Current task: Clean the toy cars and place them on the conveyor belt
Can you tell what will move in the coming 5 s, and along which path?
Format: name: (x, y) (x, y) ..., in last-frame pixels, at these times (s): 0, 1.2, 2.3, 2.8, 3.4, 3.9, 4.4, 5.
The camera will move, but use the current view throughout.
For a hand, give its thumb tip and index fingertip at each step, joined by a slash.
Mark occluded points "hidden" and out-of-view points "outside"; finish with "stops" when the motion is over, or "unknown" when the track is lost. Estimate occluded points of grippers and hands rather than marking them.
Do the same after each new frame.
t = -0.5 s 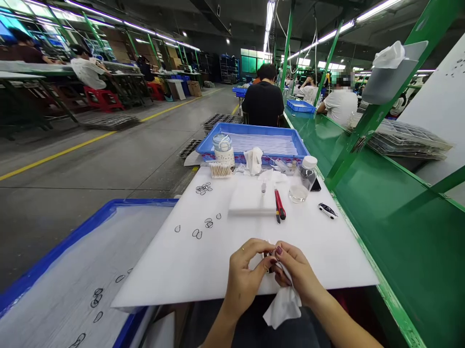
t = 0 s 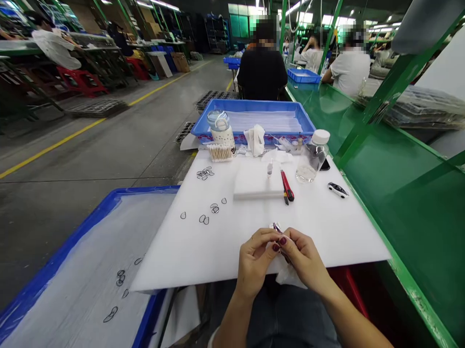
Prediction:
white cleaning cloth: (288, 273) (285, 239) (312, 246) (298, 238) (295, 238) (293, 238) (300, 236) (296, 237)
small black-rimmed car window piece: hidden (262, 245) (270, 240) hidden hidden hidden hidden hidden
left hand: (277, 245)/(281, 241) (263, 246)/(264, 240) (271, 243)/(270, 238) (281, 244)/(283, 236) (274, 243)/(275, 231) stops
right hand: (279, 239)/(285, 254) (292, 245)/(284, 245) (311, 231)/(306, 240) (289, 237)/(290, 241) (287, 237)/(289, 239) (284, 237)/(287, 239) (290, 233)/(290, 239) (286, 237)/(288, 239)

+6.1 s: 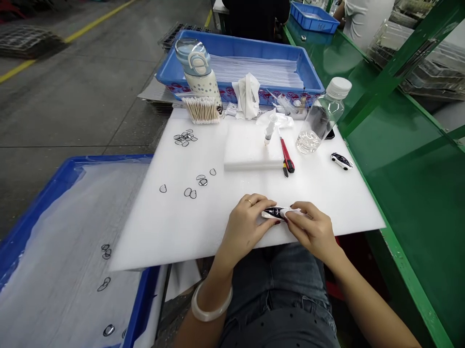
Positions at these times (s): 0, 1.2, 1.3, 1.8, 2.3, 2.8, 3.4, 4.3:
white cleaning cloth: (295, 213) (307, 186) stops
black and white toy car: (275, 213) (278, 212) (278, 212) (410, 214) (463, 259) stops
black and white toy car: (341, 161) (341, 161) (341, 161) (341, 161) (343, 162) (260, 210) (270, 224) (278, 221)
small clear syringe: (270, 131) (270, 131) (270, 131) (270, 131) (270, 131) (270, 131) (301, 144) (327, 200)
left hand: (276, 216)/(278, 205) (261, 206)/(267, 198) (260, 205)/(265, 198) (266, 210)/(271, 204) (267, 212)/(274, 205) (257, 218)/(265, 201) (268, 232)/(274, 212) (278, 224)/(277, 211)
right hand: (289, 218)/(282, 216) (283, 218)/(279, 211) (277, 216)/(273, 201) (404, 207)/(418, 201) (339, 165)/(341, 152) (273, 172)/(273, 167) (287, 151)/(276, 152) (377, 178)/(322, 218)

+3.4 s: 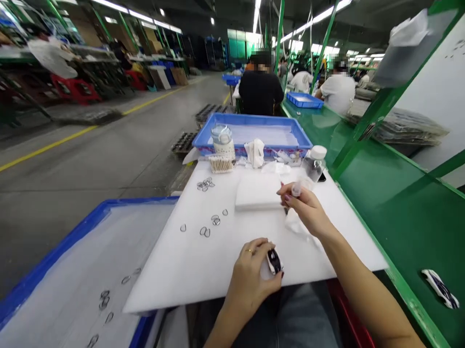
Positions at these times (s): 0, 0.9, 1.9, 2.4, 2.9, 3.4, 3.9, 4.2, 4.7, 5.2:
white cleaning cloth: (298, 225) (298, 225) (298, 225) (298, 224) (298, 223) (302, 270) (296, 276) (295, 278) (313, 262) (325, 259)
black and white toy car: (274, 261) (281, 256) (281, 257) (284, 260) (275, 250) stops
small clear syringe: (294, 190) (314, 233) (314, 239) (320, 226) (267, 183) stops
left hand: (273, 271)/(277, 249) (281, 262)/(280, 248) (281, 262)/(280, 247) (285, 265)/(281, 250) (277, 262)/(280, 245) (292, 252)/(291, 252) (282, 241)/(286, 247) (274, 237)/(278, 244) (256, 233)/(257, 235) (217, 220)/(211, 226)
right hand: (283, 196)/(276, 196) (342, 215)/(314, 249) (333, 223)/(309, 252) (320, 208)/(295, 229) (297, 208)/(293, 206) (293, 240)/(303, 259) (305, 257)/(298, 271) (300, 257)/(301, 278) (333, 236)/(326, 240) (322, 227)/(328, 237)

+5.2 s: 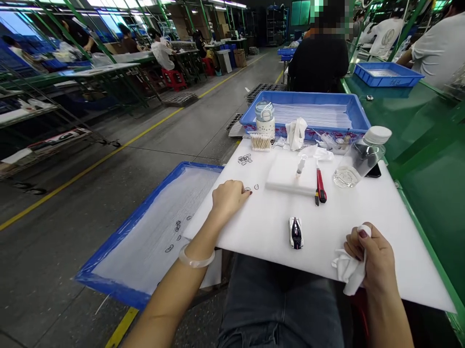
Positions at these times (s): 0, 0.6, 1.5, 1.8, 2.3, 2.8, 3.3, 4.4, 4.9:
white cleaning cloth: (351, 266) (353, 267) (353, 270) (350, 264) (293, 237) (288, 241) (315, 233) (311, 234) (310, 234)
small black-rimmed car window piece: (251, 191) (258, 212) (275, 220) (287, 235) (281, 243) (278, 244) (287, 235) hidden hidden
left hand: (248, 193)/(243, 197) (256, 210)/(256, 212) (275, 221)/(275, 218) (288, 235)/(289, 231) (284, 242)/(285, 238) (286, 244)/(284, 240) (289, 238)/(288, 233) (290, 236)/(295, 229) (291, 238)/(296, 219)
right hand: (356, 230)/(361, 244) (350, 235)/(357, 241) (364, 233)/(368, 246) (355, 231)/(361, 241) (297, 245)/(287, 241) (292, 251)/(286, 247) (317, 233)/(315, 241) (302, 234)/(305, 238) (304, 233)/(306, 237)

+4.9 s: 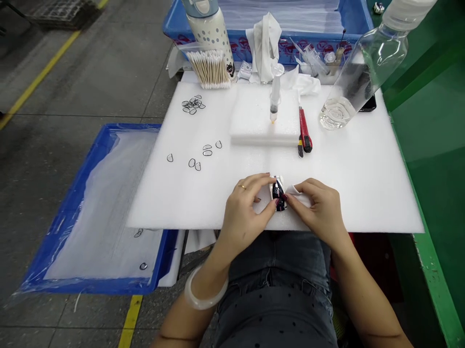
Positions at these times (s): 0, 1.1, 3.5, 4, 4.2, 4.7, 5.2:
white cleaning cloth: (298, 195) (303, 175) (334, 168) stops
left hand: (273, 199)/(278, 177) (277, 200)/(278, 185) (275, 196)/(279, 186) (272, 185)/(275, 181) (290, 187)/(288, 182) (280, 182)/(279, 182) (278, 181)/(276, 181)
right hand: (289, 192)/(292, 195) (306, 178)/(302, 178) unknown

